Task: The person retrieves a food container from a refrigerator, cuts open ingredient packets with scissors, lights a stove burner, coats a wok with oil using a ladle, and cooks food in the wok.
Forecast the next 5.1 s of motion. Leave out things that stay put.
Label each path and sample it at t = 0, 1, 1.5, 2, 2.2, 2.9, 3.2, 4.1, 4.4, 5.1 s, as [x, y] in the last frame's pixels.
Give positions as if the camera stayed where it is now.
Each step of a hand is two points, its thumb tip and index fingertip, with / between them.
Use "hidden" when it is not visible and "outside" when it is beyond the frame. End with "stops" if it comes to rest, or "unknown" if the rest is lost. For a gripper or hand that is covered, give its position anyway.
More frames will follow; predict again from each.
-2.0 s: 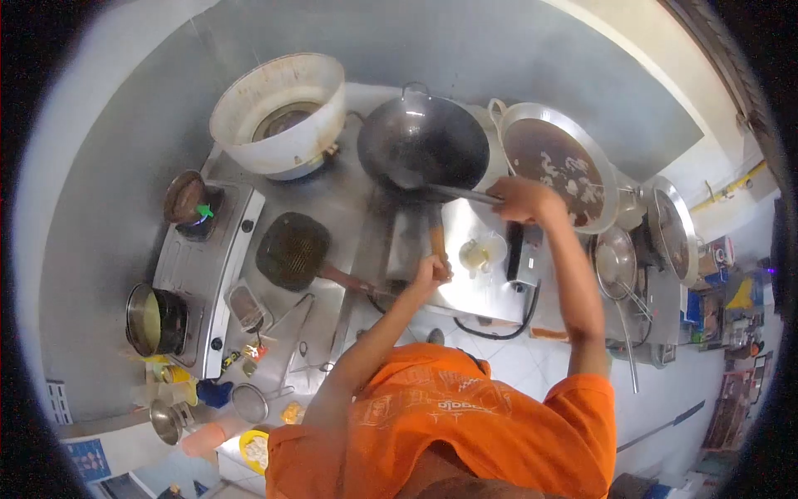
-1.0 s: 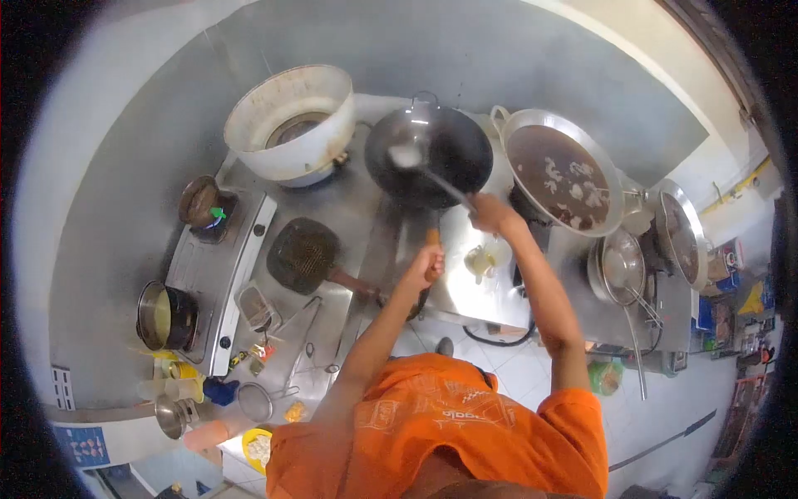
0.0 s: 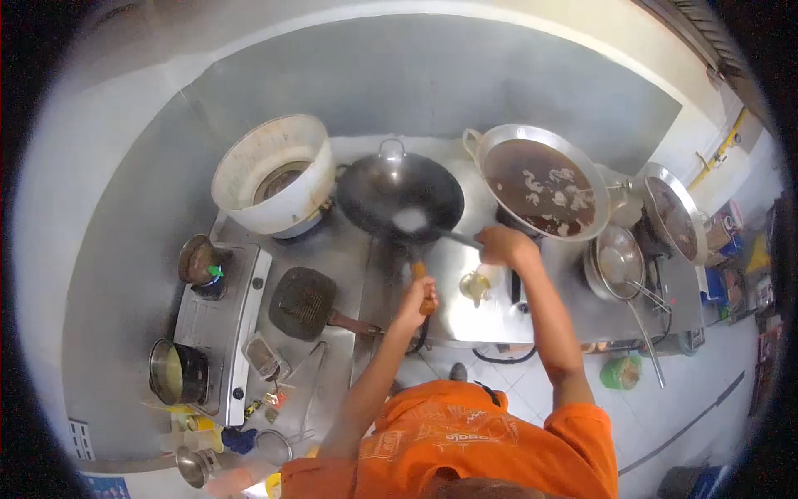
long metal wok spatula: [451, 236] [421, 230] [432, 244] [453, 225] [428, 229] [438, 214] [451, 223] [443, 210] [460, 224] [435, 232]
left hand: [431, 280]/[430, 283] [436, 277]/[436, 279] [433, 294]/[438, 299] [404, 290]/[419, 301] [400, 286]/[415, 300] [412, 297]/[420, 300] [415, 284]/[424, 284] [450, 286]/[447, 290] [442, 280]/[441, 285] [439, 288]/[440, 292]
right hand: [483, 252]/[479, 243] [457, 258]/[452, 249] [472, 267]/[471, 256] [484, 233]/[487, 223] [470, 245]/[466, 238] [463, 252]/[465, 242] [483, 251]/[484, 240] [480, 227]/[478, 222] [496, 230]/[493, 223] [481, 246]/[470, 229]

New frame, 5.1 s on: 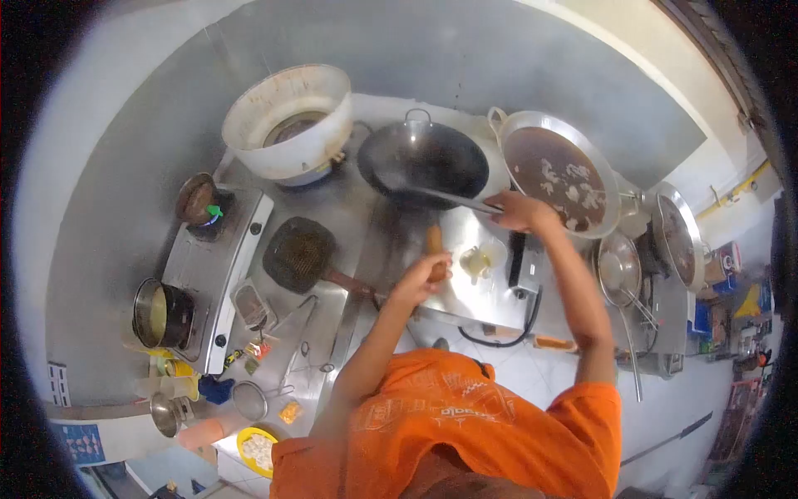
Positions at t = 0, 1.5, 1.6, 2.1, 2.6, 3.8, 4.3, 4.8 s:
long metal wok spatula: [451, 198] [478, 188] [460, 179] [454, 192] [462, 188] [464, 193] [443, 208] [478, 192]
left hand: [446, 256]/[446, 260] [408, 259]/[420, 262] [414, 262]/[426, 268] [406, 256]/[424, 266] [411, 261]/[425, 267] [433, 266]/[443, 276] [430, 269]/[441, 276] [427, 268]/[436, 280]
right hand: [495, 221]/[486, 202] [505, 206]/[507, 200] [485, 212]/[486, 204] [489, 240]/[493, 229] [509, 236]/[519, 224] [502, 215]/[488, 201] [471, 260]/[466, 251] [518, 196]/[508, 193]

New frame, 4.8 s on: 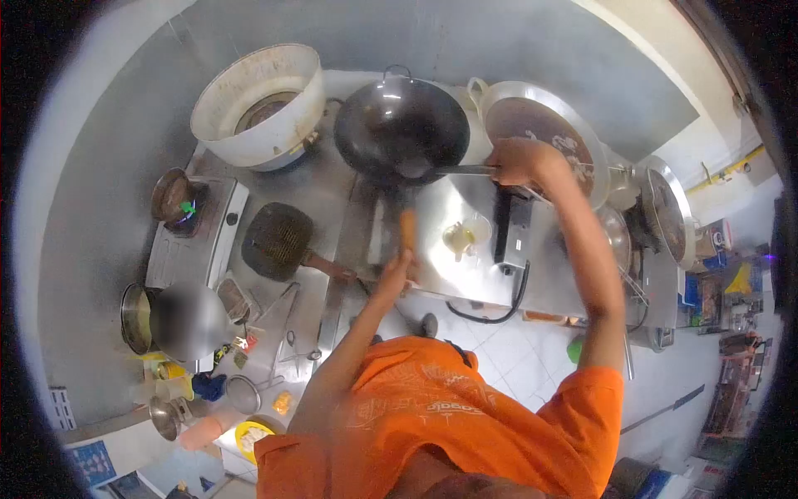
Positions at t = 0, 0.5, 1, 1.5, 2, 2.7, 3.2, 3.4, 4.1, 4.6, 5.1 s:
long metal wok spatula: [456, 170] [429, 149] [414, 158] [418, 159] [428, 159] [468, 150] [471, 154] [436, 140] [443, 189] [437, 187] [457, 161]
left hand: [407, 251]/[417, 262] [405, 252]/[414, 257] [409, 266]/[405, 260] [388, 274]/[388, 269] [368, 282]/[372, 280] [375, 284]/[378, 284] [360, 301]/[363, 305] [363, 311]/[363, 317] [376, 279]/[387, 281] [415, 229]/[413, 231] [410, 229]/[408, 235]
right hand: [500, 173]/[489, 170] [461, 176]/[458, 165] [464, 182]/[454, 172] [472, 177]/[468, 174] [482, 167]/[471, 163] [503, 158]/[502, 150] [504, 152]/[506, 148] [470, 163]/[465, 154] [464, 244]/[457, 252] [454, 245]/[450, 244] [506, 151]/[505, 144]

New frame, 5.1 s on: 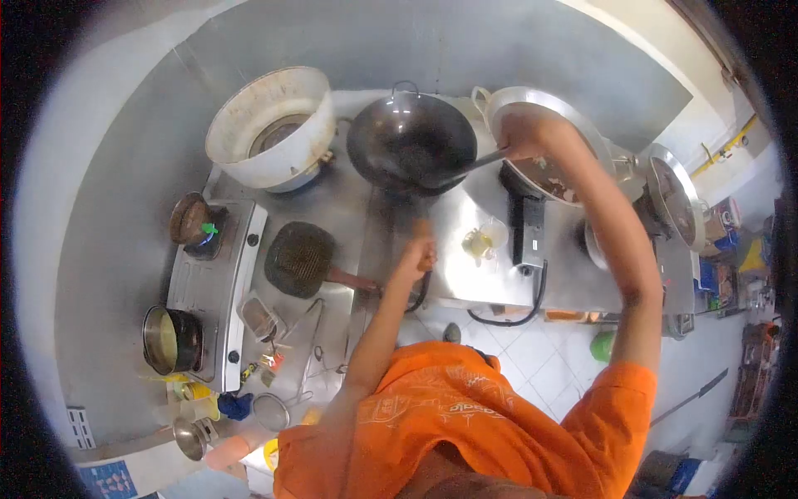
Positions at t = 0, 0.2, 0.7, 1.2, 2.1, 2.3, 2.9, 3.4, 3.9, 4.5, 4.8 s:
long metal wok spatula: [473, 166] [441, 153] [448, 145] [459, 148] [464, 170] [431, 156] [438, 134] [449, 139] [454, 140] [470, 162] [446, 189]
right hand: [516, 153]/[515, 146] [472, 149]/[475, 149] [485, 132]/[490, 131] [502, 139]/[503, 139] [504, 171]/[492, 168] [479, 171]/[478, 172] [472, 121]/[483, 123] [487, 112]/[493, 114] [500, 121]/[494, 123] [536, 160]/[526, 152] [479, 259]/[476, 260]

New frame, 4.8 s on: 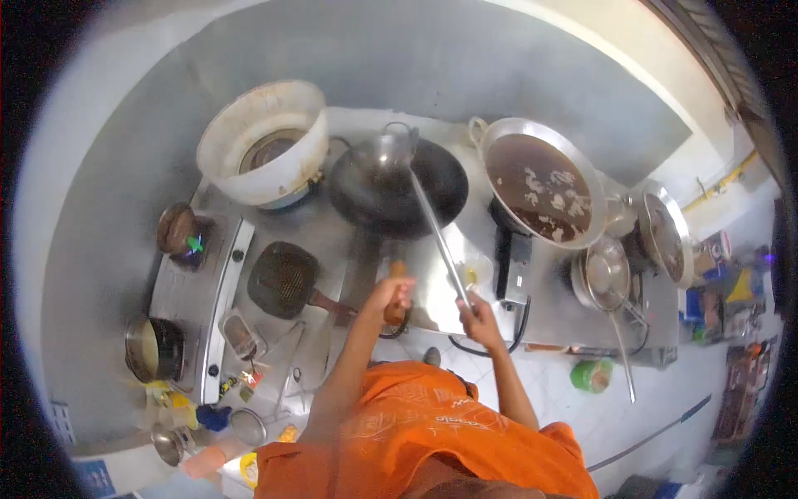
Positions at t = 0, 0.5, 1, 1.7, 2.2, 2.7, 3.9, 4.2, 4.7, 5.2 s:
black wok with wooden handle: [398, 186] [402, 143] [494, 106] [517, 95] [506, 95] [473, 117] [401, 176] stops
long metal wok spatula: [433, 228] [458, 233] [550, 240] [564, 252] [566, 248] [573, 251] [424, 233] stops
clear plastic measuring cup: [471, 271] [471, 271] [471, 271] [471, 271] [471, 271] [471, 271] [471, 271] [471, 271] [470, 268] [431, 183]
left hand: [411, 279]/[401, 283] [426, 266]/[417, 270] [513, 251]/[507, 245] [520, 247]/[514, 234] [517, 250]/[511, 245] [502, 263]/[494, 255] [417, 269]/[414, 274] [401, 266]/[412, 272] [354, 348]/[356, 348] [348, 397]/[347, 396]
right hand: [460, 301]/[457, 302] [483, 306]/[476, 301] [551, 322]/[543, 317] [551, 324]/[543, 317] [552, 324]/[546, 319] [552, 331]/[543, 331] [429, 284]/[429, 278] [450, 285]/[449, 282] [480, 282]/[478, 282] [432, 202]/[442, 198]

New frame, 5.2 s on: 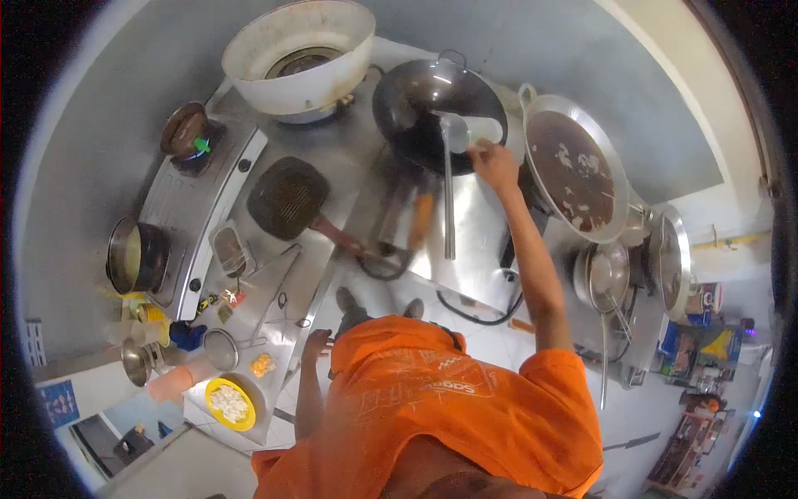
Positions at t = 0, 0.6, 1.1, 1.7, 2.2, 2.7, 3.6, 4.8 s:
long metal wok spatula: [448, 185] [448, 185] [448, 185] [448, 185] [469, 146] [498, 155] [524, 116] [641, 204]
clear plastic measuring cup: [471, 132] [472, 70] [475, 102] [470, 220] stops
left hand: [331, 334]/[329, 332] [327, 366]/[327, 369] [324, 350]/[324, 350] [331, 342]/[333, 343] [335, 342]/[334, 336] [322, 327]/[322, 328] [327, 324]/[328, 323] [361, 329]/[360, 329]
right hand: [472, 149]/[482, 149] [476, 89]/[485, 82] [495, 113]/[485, 119] [478, 239]/[477, 236] [490, 194]/[492, 167] [556, 162]/[551, 151] [588, 156]/[589, 154] [664, 271]/[665, 247]

